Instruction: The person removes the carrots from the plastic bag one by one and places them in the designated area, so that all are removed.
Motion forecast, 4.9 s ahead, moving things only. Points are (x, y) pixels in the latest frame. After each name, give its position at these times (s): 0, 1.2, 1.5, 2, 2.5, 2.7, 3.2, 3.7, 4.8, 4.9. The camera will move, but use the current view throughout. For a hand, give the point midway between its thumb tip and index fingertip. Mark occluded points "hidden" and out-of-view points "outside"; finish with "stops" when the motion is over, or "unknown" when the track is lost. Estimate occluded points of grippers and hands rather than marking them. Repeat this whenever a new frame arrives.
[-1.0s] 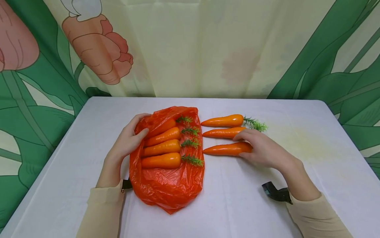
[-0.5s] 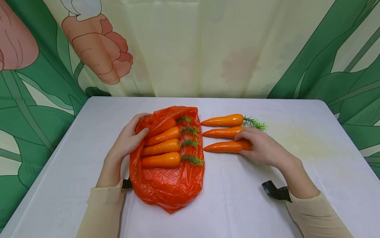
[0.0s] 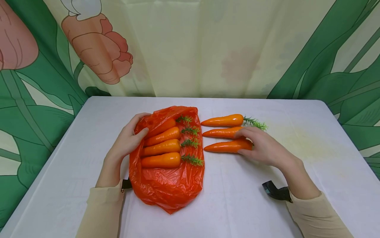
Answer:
right hand: (240, 145) (208, 145) (201, 145) (190, 143) (178, 145) (174, 146) (167, 148) (164, 152) (163, 163) (163, 164)

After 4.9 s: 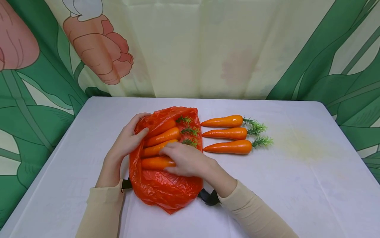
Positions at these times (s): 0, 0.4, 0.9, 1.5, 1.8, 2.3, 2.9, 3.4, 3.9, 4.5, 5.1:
orange toy carrot: (163, 163) (162, 165) (162, 167) (163, 166) (163, 162) (163, 160) (164, 156) (169, 151) (181, 142) (200, 143) (215, 146)
right hand: (163, 164) (163, 167) (163, 169) (165, 167) (168, 163) (169, 162) (171, 158) (177, 152) (190, 144) (207, 146) (222, 149)

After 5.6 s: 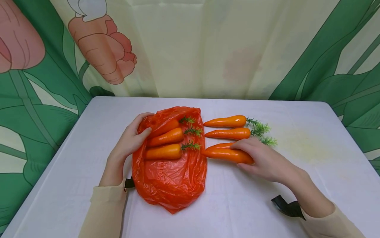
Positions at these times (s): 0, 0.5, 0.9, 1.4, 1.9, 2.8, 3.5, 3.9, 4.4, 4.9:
orange toy carrot: (230, 155) (235, 164) (236, 167) (238, 166) (239, 164) (239, 161) (242, 161) stops
right hand: (236, 158) (241, 167) (242, 171) (251, 170) (253, 166) (254, 163) (248, 157) (235, 152) (211, 150) (194, 147)

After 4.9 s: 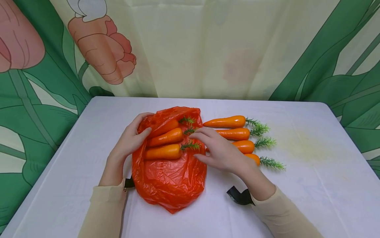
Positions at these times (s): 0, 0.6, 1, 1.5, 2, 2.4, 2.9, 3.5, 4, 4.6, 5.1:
right hand: (194, 147) (178, 147) (170, 147) (166, 150) (166, 154) (167, 155) (166, 155) (172, 155) (170, 155) (172, 155) (177, 151)

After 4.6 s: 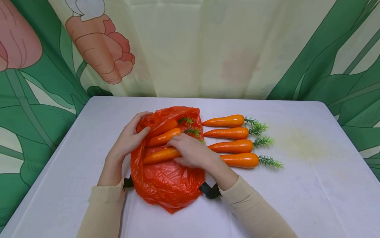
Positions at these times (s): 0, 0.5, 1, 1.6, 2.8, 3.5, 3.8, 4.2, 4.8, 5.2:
yellowish-orange toy carrot: (164, 155) (167, 151) (177, 142) (190, 138) (234, 125) (256, 120) (263, 119) (272, 117) (283, 120) (285, 123)
right hand: (172, 154) (176, 151) (185, 143) (200, 139) (243, 127) (263, 123) (269, 121) (279, 119) (289, 122) (290, 125)

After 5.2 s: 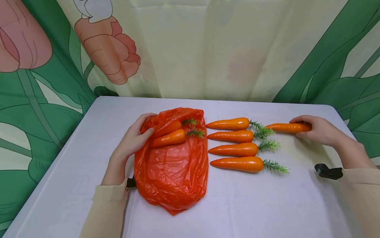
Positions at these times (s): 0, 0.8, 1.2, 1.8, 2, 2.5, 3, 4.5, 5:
right hand: (297, 129) (295, 129) (295, 128) (286, 120) (278, 117) (245, 116) (219, 118) (186, 131) (184, 133)

